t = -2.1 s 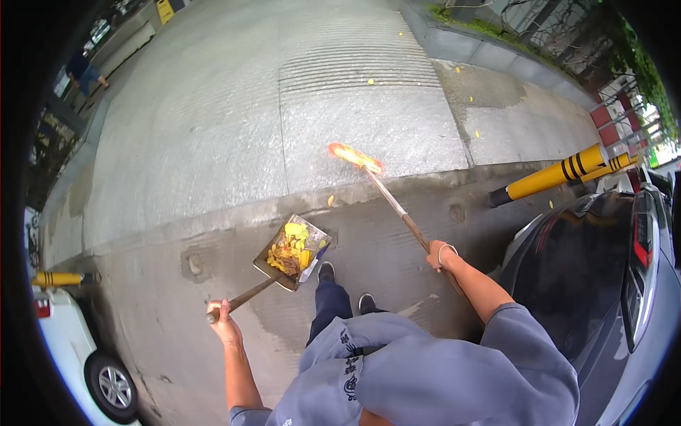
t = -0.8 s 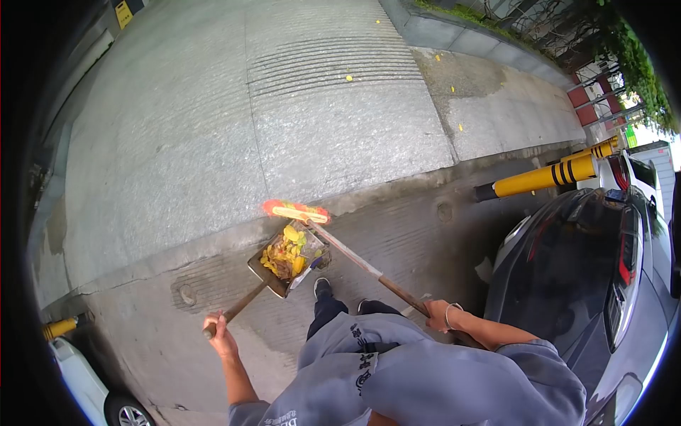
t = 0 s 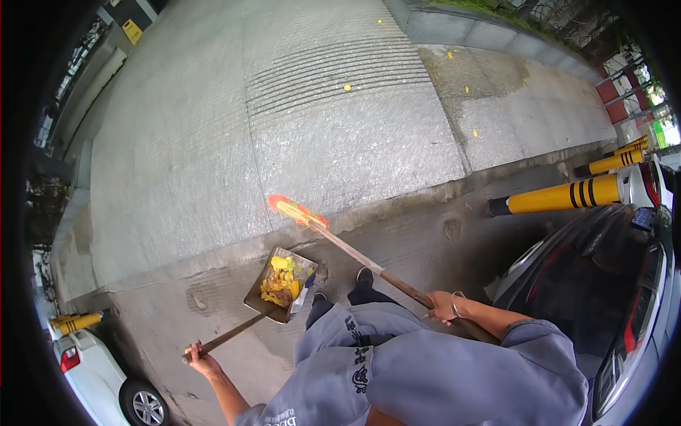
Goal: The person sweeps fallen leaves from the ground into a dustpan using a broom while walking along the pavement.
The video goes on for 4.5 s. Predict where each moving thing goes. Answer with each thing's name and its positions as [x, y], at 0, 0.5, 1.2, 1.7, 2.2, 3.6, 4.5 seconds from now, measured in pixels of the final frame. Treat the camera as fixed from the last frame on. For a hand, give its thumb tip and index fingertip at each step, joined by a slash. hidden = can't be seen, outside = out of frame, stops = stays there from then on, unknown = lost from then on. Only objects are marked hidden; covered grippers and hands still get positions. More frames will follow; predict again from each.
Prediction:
orange broom with long handle: [362, 259] [398, 157] [389, 39] [397, 9] outside outside outside
long-handled metal dustpan: [276, 292] [288, 184] [332, 22] [346, 13] outside outside outside
left hand: [194, 345]/[195, 353] [179, 221]/[178, 232] [281, 22]/[278, 22] [284, 2]/[284, 3] outside outside outside
right hand: [431, 317]/[430, 312] [448, 221]/[450, 222] [414, 55]/[417, 59] [433, 18]/[433, 21] outside outside outside

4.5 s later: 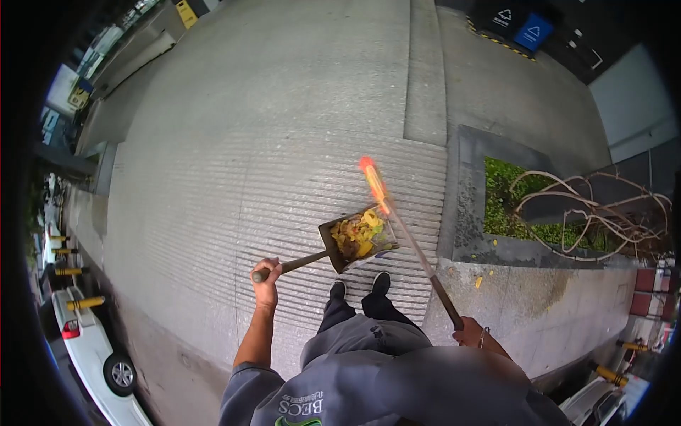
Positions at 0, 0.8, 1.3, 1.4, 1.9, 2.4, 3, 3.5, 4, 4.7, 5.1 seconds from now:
orange broom with long handle: [420, 256] [314, 299] [460, 343] [484, 350] [465, 419] [518, 368] [524, 364] [504, 365] [494, 357] [503, 385] [465, 413]
long-handled metal dustpan: [350, 242] [261, 278] [331, 313] [357, 327] [437, 363] [480, 349] [495, 338] [499, 341] [496, 342] [504, 355] [519, 372]
left hand: [280, 268]/[275, 275] [200, 292]/[196, 299] [236, 288]/[228, 294] [260, 296]/[249, 302] [390, 319]/[378, 324] [456, 312]/[446, 315] [475, 318]/[466, 321] [485, 329]/[477, 334] [484, 337]/[476, 343] [512, 334]/[506, 338] [552, 338]/[547, 340]
right hand: [454, 334]/[456, 330] [350, 368]/[351, 366] [439, 414]/[448, 405] [459, 406]/[466, 398] outside [483, 418]/[499, 404] [504, 393]/[507, 390] [486, 397]/[487, 394] [480, 389]/[482, 383] [486, 413]/[484, 413] outside

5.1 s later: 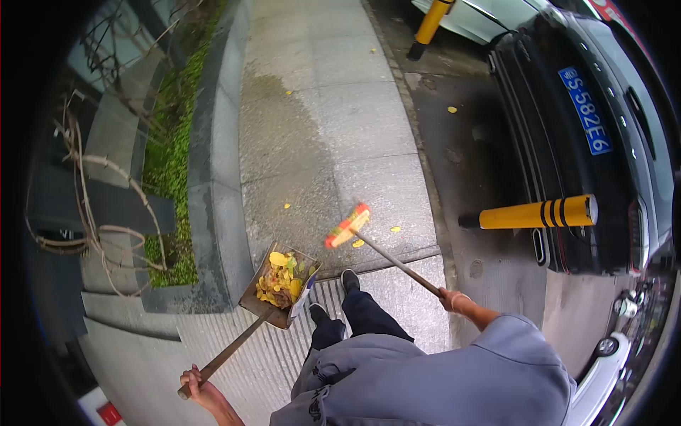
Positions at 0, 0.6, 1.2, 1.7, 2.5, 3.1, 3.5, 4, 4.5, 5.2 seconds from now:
orange broom with long handle: [394, 261] [447, 252] [395, 286] [359, 266] [362, 287] [351, 270] [374, 264] [351, 241] [322, 198] [300, 187]
long-handled metal dustpan: [277, 292] [344, 198] [356, 195] [350, 209] [352, 198] [344, 203] [337, 199] [312, 189] [265, 195] [259, 194]
left hand: [189, 375]/[193, 384] [227, 192]/[219, 203] [295, 155]/[286, 154] [318, 183]/[310, 183] [303, 176]/[295, 173] [298, 164]/[290, 163] [279, 164]/[270, 165] [235, 165]/[227, 169] [198, 205]/[194, 212] [187, 211]/[185, 218]
right hand: [438, 300]/[438, 290] [447, 300]/[450, 301] [362, 351]/[363, 354] [329, 352]/[331, 356] [325, 354]/[327, 359] [322, 344]/[322, 347] [350, 331]/[355, 330] [341, 327]/[345, 327] [346, 263]/[352, 264] [343, 256]/[348, 255]

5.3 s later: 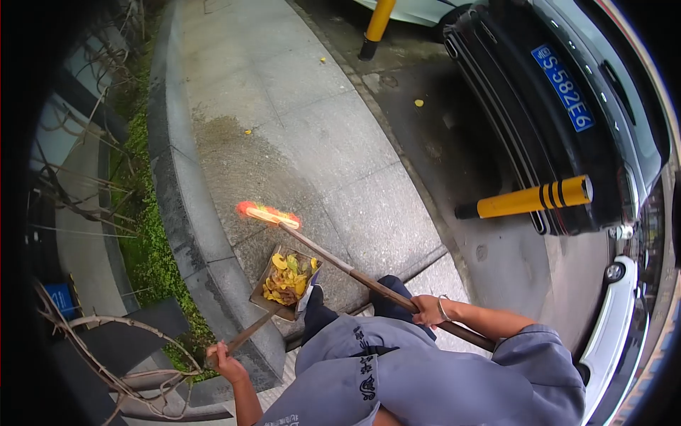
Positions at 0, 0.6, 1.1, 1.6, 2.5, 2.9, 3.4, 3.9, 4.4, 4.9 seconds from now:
orange broom with long handle: [338, 263] [316, 229] [330, 263] [356, 262] [524, 409] outside outside [404, 54] outside [107, 24]
long-handled metal dustpan: [284, 289] [293, 293] [289, 312] [292, 294] outside outside hidden hidden hidden hidden
left hand: [218, 344]/[222, 353] [272, 375]/[278, 381] [278, 386]/[284, 393] [249, 370]/[254, 379] outside unknown
right hand: [415, 319]/[417, 315] [396, 232]/[388, 227] [423, 257]/[422, 252] [458, 288]/[454, 285] outside unknown

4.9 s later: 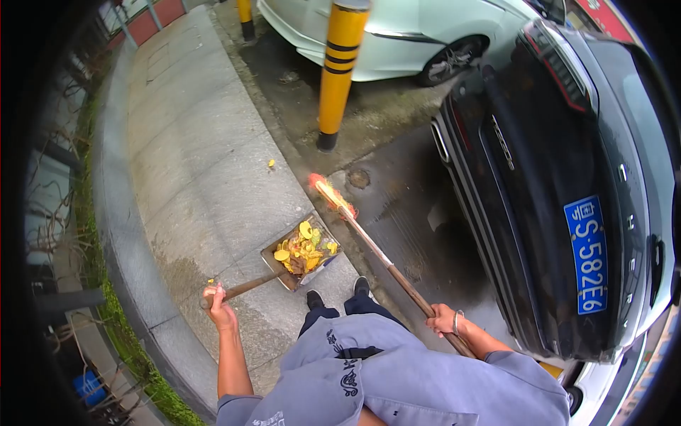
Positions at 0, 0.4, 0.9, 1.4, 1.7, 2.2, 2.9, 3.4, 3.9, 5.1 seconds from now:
orange broom with long handle: [380, 253] [304, 192] [262, 150] [237, 104] [233, 144] [175, 214] [174, 299] [188, 189] [207, 129] [162, 128]
long-handled metal dustpan: [296, 257] [229, 225] [209, 170] [196, 164] [179, 177] [151, 257] [172, 344] [141, 271] [149, 171] [119, 172]
left hand: [220, 290]/[217, 299] [179, 267]/[179, 275] [179, 205]/[177, 212] [157, 214]/[157, 221] [155, 221]/[155, 226] [157, 324]/[158, 331] [189, 391]/[190, 396] [142, 325]/[142, 332] [127, 210]/[127, 215] [93, 216]/[93, 220]
right hand: [425, 322]/[429, 321] [362, 243]/[367, 242] [322, 162]/[324, 162] [273, 119]/[275, 118] [276, 138]/[280, 140] [223, 193]/[226, 188] [194, 267]/[198, 265] [225, 187]/[232, 183] [239, 128]/[242, 127] [183, 131]/[187, 128]

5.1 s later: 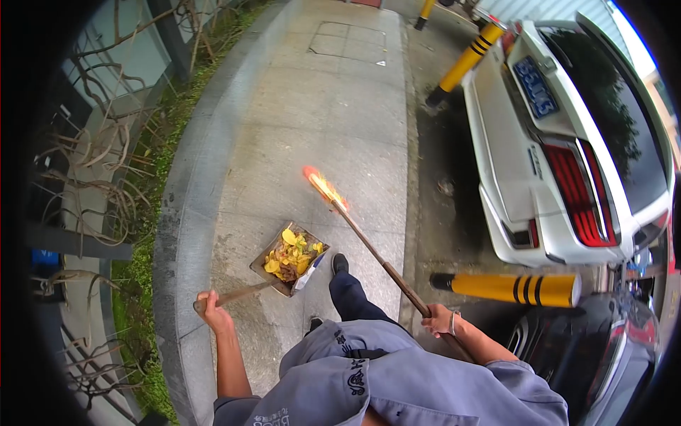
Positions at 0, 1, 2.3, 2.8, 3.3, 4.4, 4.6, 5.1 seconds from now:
orange broom with long handle: [378, 257] [271, 130] [249, 167] [326, 107] [388, 69] [348, 25] [356, 19] [371, 11]
long-handled metal dustpan: [286, 264] [209, 193] [188, 214] [221, 149] [288, 61] [324, 7] [326, 7] [341, 11]
left hand: [212, 292]/[211, 302] [166, 247]/[168, 255] [161, 278]/[162, 283] [159, 193]/[160, 198] [208, 56]/[208, 59] [301, 2]/[299, 2] [301, 2]/[298, 2] outside
right hand: [422, 322]/[426, 321] [309, 144]/[304, 135] [318, 155]/[299, 153] [366, 135]/[373, 137] [409, 95]/[414, 100] [372, 28]/[373, 31] [378, 23]/[380, 26] [403, 17]/[403, 20]

